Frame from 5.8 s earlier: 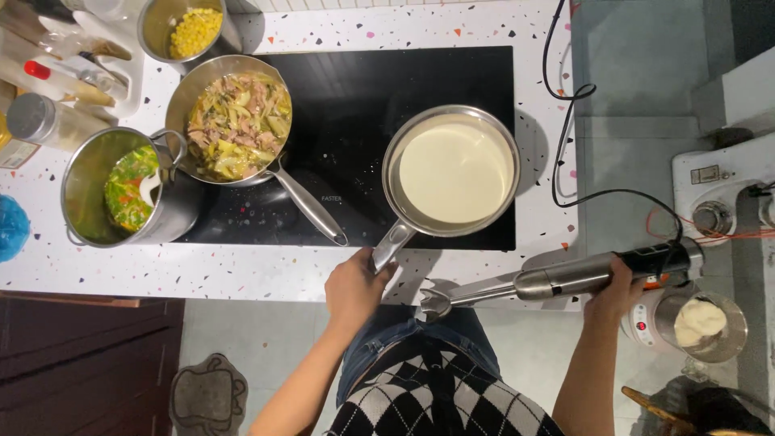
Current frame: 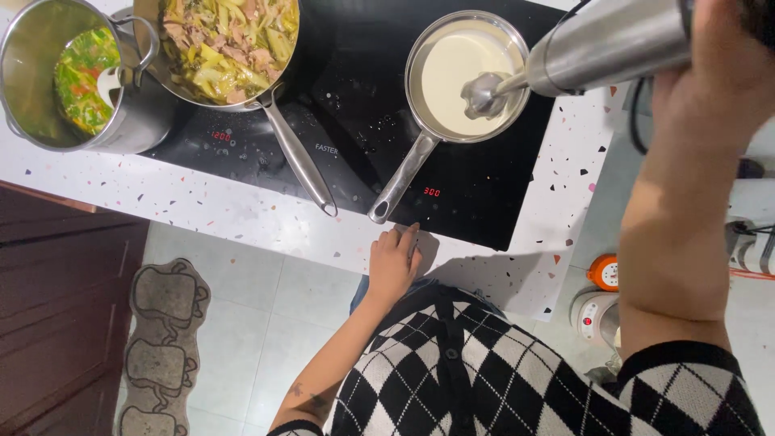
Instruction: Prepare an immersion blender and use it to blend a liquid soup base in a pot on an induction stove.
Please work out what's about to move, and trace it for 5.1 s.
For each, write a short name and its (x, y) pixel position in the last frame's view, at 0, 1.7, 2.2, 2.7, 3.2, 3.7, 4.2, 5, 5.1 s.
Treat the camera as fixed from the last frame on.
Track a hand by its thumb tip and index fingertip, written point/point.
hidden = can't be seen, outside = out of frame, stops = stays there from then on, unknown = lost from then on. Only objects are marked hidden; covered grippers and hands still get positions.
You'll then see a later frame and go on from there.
steel and black immersion blender: (618, 42) (502, 10) (497, 7) (529, 8) (563, 9) (553, 60) (553, 122) (554, 139) (552, 139)
left hand: (418, 250)/(416, 222) (427, 241)/(422, 217) (410, 225)/(404, 206) (410, 223)/(405, 205) (407, 222)/(402, 205) (412, 215)/(406, 198) (408, 211)/(404, 194) (430, 116)/(434, 113) (431, 115)/(432, 114)
right hand: (707, 27)/(710, 6) outside outside unknown

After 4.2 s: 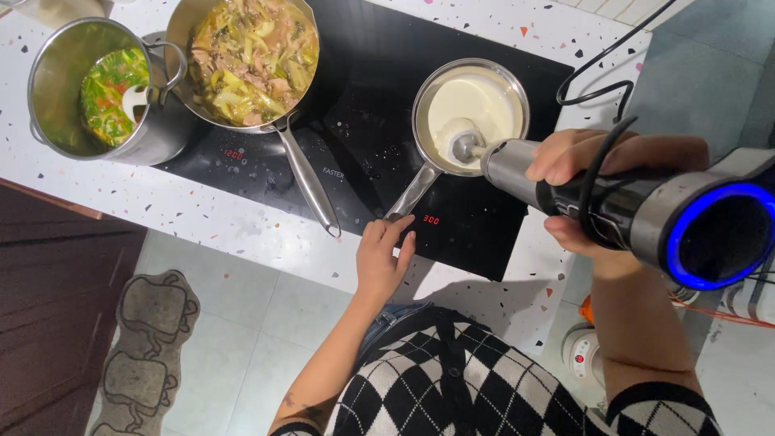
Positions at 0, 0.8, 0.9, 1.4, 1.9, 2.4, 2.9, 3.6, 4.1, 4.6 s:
steel and black immersion blender: (569, 188) (568, 202) (566, 202) (566, 212) (592, 209) (662, 151) (591, 84) (562, 35) (567, 37) (580, 34)
left hand: (414, 233)/(413, 216) (453, 143)/(457, 140) (454, 142)/(455, 140) (449, 148)/(449, 149) (446, 145)/(448, 146) (447, 145)/(451, 140) (437, 158)/(450, 140) (432, 167)/(456, 144) stops
right hand: (541, 211)/(611, 159) (568, 242)/(604, 189) (565, 243)/(593, 194) (561, 251)/(605, 207) (594, 234)/(613, 190) (735, 165)/outside (580, 64)/(639, 29) (567, 2)/outside (569, 5)/outside outside

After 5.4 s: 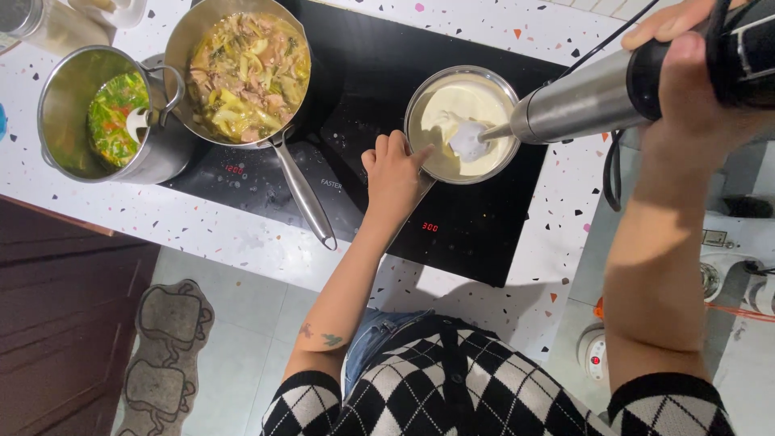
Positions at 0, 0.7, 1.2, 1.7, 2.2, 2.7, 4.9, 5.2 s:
steel and black immersion blender: (612, 92) (532, 71) (507, 56) (482, 43) (521, 57) (561, 58) (533, 22) (537, 25)
left hand: (417, 168)/(432, 147) (427, 182)/(431, 151) (411, 180)/(425, 147) (409, 179)/(428, 145) (404, 174)/(428, 143) stops
right hand: (670, 51)/(686, 42) (524, 41)/(541, 36) (517, 10)/outside (456, 22)/(477, 3) (514, 28)/(520, 21) (573, 20)/outside outside outside

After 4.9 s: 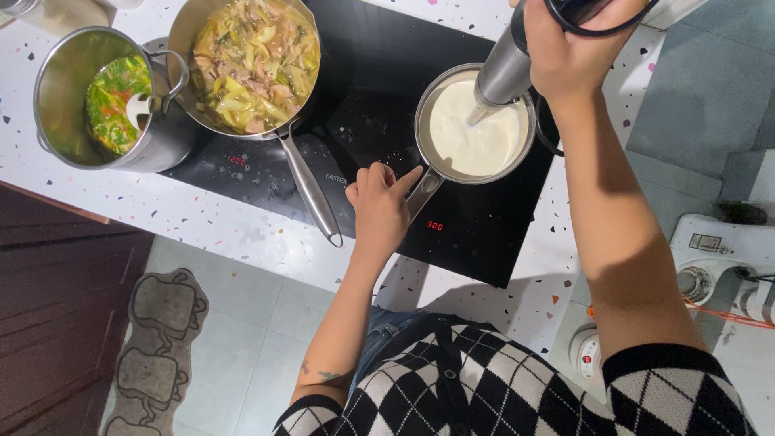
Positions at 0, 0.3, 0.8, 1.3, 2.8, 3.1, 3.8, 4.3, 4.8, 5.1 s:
steel and black immersion blender: (518, 51) (522, 54) (525, 58) (608, 58) (597, 137) (597, 140) (545, 59) (552, 64) (544, 64) (570, 63)
left hand: (394, 198)/(418, 168) (395, 197)/(419, 169) (396, 197)/(422, 167) (394, 198)/(422, 169) (472, 126)/(458, 115) (456, 115)/(438, 114) (397, 183)/(426, 152) (409, 180)/(431, 151) (399, 184)/(429, 154) (397, 186)/(428, 158)
right hand: (537, 1)/outside (547, 10)/outside (540, 5)/outside outside (585, 141)/(679, 80) (607, 130)/(704, 68) outside (565, 28)/(618, 7) (555, 27)/outside (603, 10)/(670, 7)

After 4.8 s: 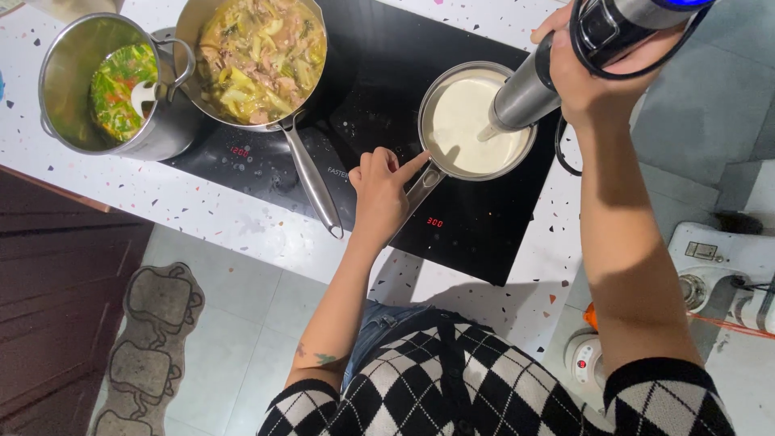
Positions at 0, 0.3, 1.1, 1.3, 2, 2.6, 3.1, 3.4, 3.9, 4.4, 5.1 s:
steel and black immersion blender: (547, 70) (573, 71) (520, 77) (501, 71) (553, 63) (520, 61) (558, 52) (568, 65) (556, 62) (542, 55) (545, 66)
left hand: (396, 182)/(427, 153) (394, 184)/(425, 157) (412, 186)/(426, 160) (407, 186)/(424, 160) (397, 187)/(420, 162) (390, 187)/(417, 161) (389, 188)/(414, 162) (405, 188)/(417, 162) (393, 190)/(419, 164) stops
right hand: (560, 33)/(625, 2) (608, 19)/(676, 22) (525, 47)/(590, 1) (488, 44)/(511, 27) (601, 10)/outside (511, 29)/outside (612, 11)/(677, 1) (603, 9)/outside (597, 10)/outside outside (588, 1)/outside

